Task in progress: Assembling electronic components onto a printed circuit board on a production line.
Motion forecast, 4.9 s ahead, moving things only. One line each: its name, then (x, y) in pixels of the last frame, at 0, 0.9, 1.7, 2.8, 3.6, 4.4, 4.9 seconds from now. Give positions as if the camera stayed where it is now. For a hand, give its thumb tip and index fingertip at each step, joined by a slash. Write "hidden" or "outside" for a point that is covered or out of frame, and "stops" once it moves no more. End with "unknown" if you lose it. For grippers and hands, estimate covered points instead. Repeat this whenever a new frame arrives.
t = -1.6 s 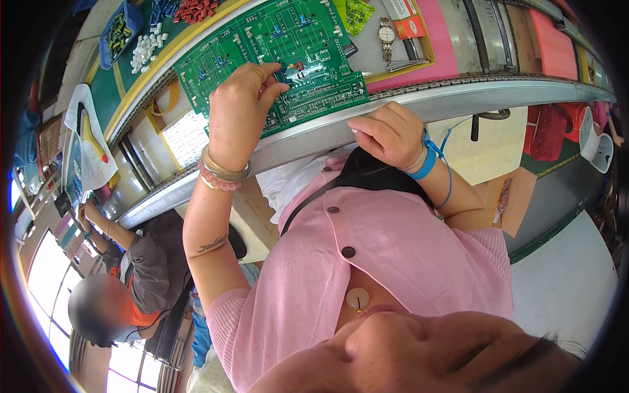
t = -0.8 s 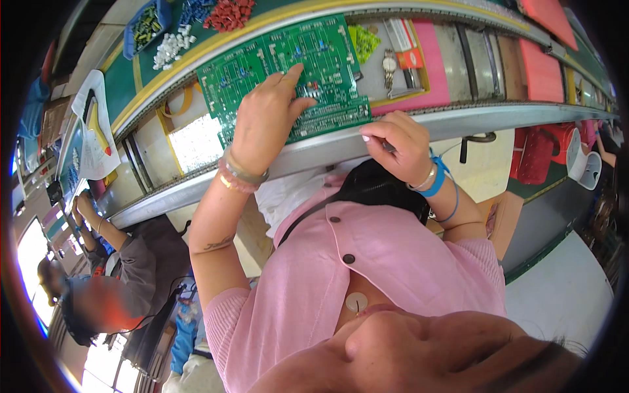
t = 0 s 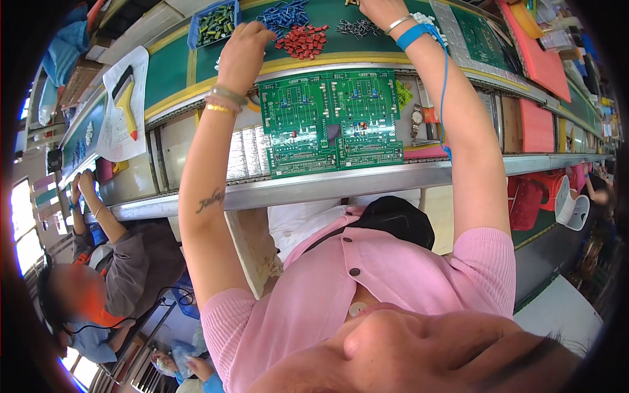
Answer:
small blue capacitors: hidden hidden (229, 144) (276, 139) (280, 136) (293, 135) (293, 135)
left hand: (264, 44)/(272, 39) (265, 28)/(271, 19) (250, 145)/(249, 126) (278, 148)/(280, 130) (274, 148)/(277, 129) (255, 155)/(251, 149) (280, 161)/(277, 155)
right hand: (358, 1)/(358, 1) (300, 127)/(301, 122) (303, 130)/(305, 128) (361, 193)/(361, 189) unknown

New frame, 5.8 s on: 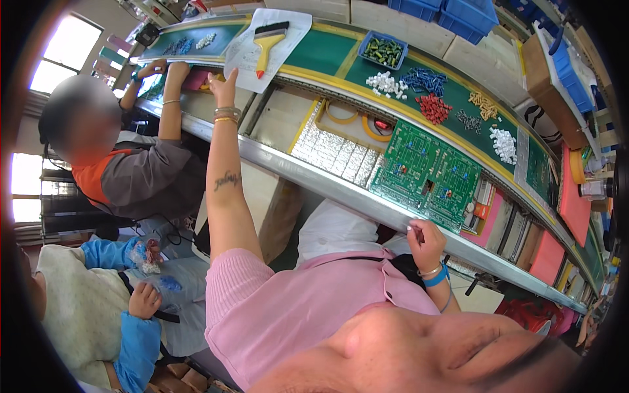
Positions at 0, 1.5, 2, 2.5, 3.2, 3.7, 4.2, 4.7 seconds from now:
white assembly diagram sheets: (263, 49) (284, 135) (414, 220) (450, 242) (455, 236) (470, 233) (507, 254) (510, 263)
left hand: (243, 68)/(214, 67) (256, 188)/(267, 172) (358, 190)/(363, 196) (414, 199)/(401, 221) (420, 202)/(397, 220) (430, 210)/(406, 221) (373, 90)/(376, 85) (381, 98)/(380, 93)
right hand: (412, 228)/(414, 225) (299, 106)/(298, 99) (455, 221)/(465, 209) (470, 261)/(475, 254) (476, 264)/(479, 260) (470, 263)/(470, 255) (510, 282)/(509, 274) (510, 290)/(510, 282)

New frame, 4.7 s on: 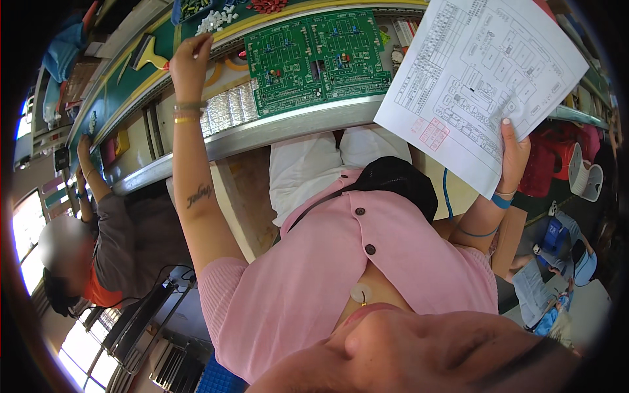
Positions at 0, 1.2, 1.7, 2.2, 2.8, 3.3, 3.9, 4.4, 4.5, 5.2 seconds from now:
white assembly diagram sheets: (480, 86) (459, 93) (542, 100) (567, 118) (558, 114) (535, 92) (474, 93) (476, 92) (476, 91) (484, 98)
small white connector: (210, 37) (272, 110) (284, 100) (289, 99) (289, 101) (269, 62) hidden hidden hidden hidden
left hand: (219, 37)/(217, 34) (267, 116)/(266, 107) (281, 103)/(281, 97) (286, 103)/(286, 97) (286, 105)/(287, 98) (268, 65)/(266, 59) outside outside outside outside
right hand: (508, 121)/(503, 112) (494, 112)/(488, 102) (551, 149)/(550, 126) (562, 154)/(558, 124) (558, 152)/(554, 125) (548, 142)/(538, 115) (509, 131)/(507, 118) (495, 122)/(491, 114) (496, 123)/(491, 113) (503, 126)/(500, 114)

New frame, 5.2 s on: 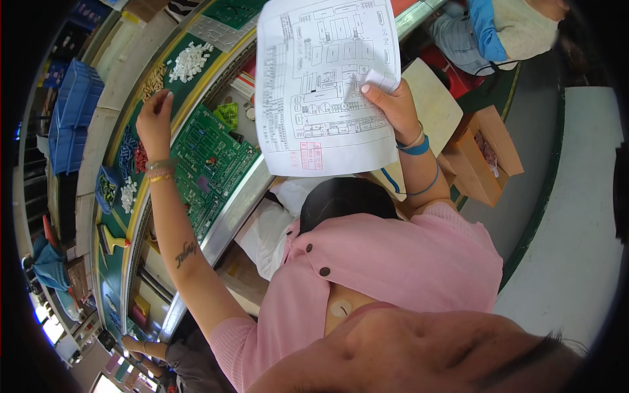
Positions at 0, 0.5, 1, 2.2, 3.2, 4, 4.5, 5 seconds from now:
white assembly diagram sheets: (327, 84) (321, 83) (289, 116) (272, 124) (279, 120) (226, 150) (226, 161) (229, 162)
small white connector: (169, 93) (252, 139) (239, 153) (220, 161) (212, 186) (183, 180) (187, 198) (189, 199)
left hand: (170, 96)/(166, 91) (249, 143)/(253, 132) (242, 158)/(236, 149) (220, 167)/(213, 160) (211, 193)/(209, 184) (187, 180)/(179, 176) (190, 200)/(182, 197) (193, 202)/(185, 198)
right hand: (364, 87)/(355, 77) (357, 86)/(347, 69) (336, 99)/(335, 85) (332, 77)/(324, 69) (320, 100)/(313, 90) (253, 110)/(260, 106) (264, 115)/(265, 116) (262, 137)/(259, 123)

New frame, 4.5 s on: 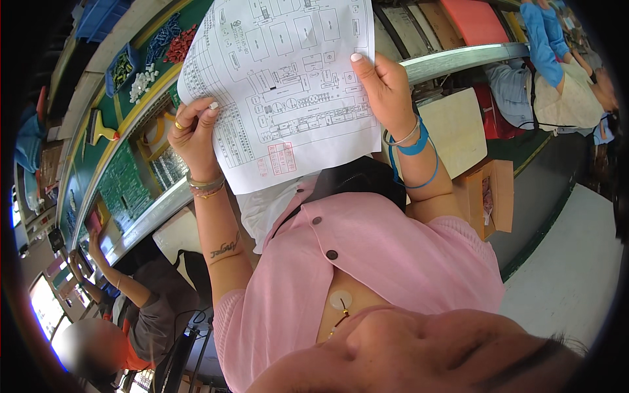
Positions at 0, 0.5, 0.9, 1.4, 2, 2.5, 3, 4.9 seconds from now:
white assembly diagram sheets: (282, 84) (285, 86) (312, 70) (374, 29) (381, 30) (369, 36) (358, 46) (395, 24)
small white connector: (214, 105) (216, 108) (205, 99) (210, 138) (230, 135) (232, 134) hidden hidden
left hand: (216, 109)/(210, 101) (219, 113)/(212, 104) (207, 102)/(204, 93) (210, 145)/(207, 137) (228, 138)/(226, 133) (231, 138)/(229, 133) (232, 138)/(230, 135) (170, 55)/(169, 53)
right hand: (352, 58)/(344, 61) (338, 77)/(337, 64) (368, 59)/(369, 51) (430, 30)/(429, 20) (429, 35)/(428, 26) (424, 35)/(423, 26) (416, 38)/(416, 34) (441, 41)/(439, 33)

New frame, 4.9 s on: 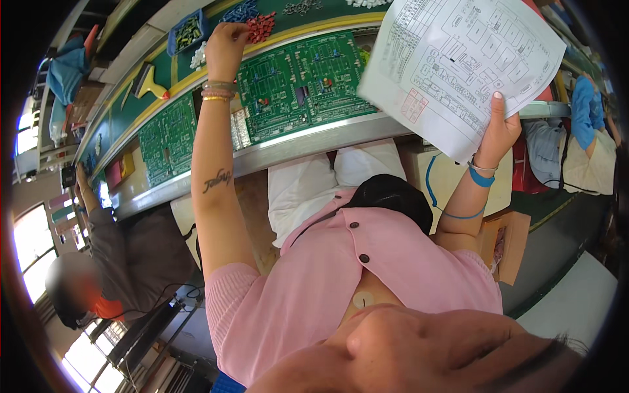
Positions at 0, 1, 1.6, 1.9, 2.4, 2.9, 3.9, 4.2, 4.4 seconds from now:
white assembly diagram sheets: (462, 67) (449, 80) (432, 76) (429, 76) (425, 77) (458, 76) (494, 71) (479, 67) (481, 70)
left hand: (248, 31)/(247, 29) (312, 31)/(309, 30) (263, 122)/(265, 114) (267, 127)/(269, 120) (268, 131)/(269, 124) (298, 124)/(297, 118) (336, 24)/(335, 19) (350, 8)/(350, 7) (354, 10)/(349, 7)
right hand: (498, 93)/(497, 85) (489, 102)/(487, 93) (480, 95)/(476, 88) (478, 95)/(475, 87) (475, 93)/(471, 84) (505, 99)/(502, 90) (503, 92)/(501, 84) (498, 87)/(493, 79) (500, 88)/(496, 80)

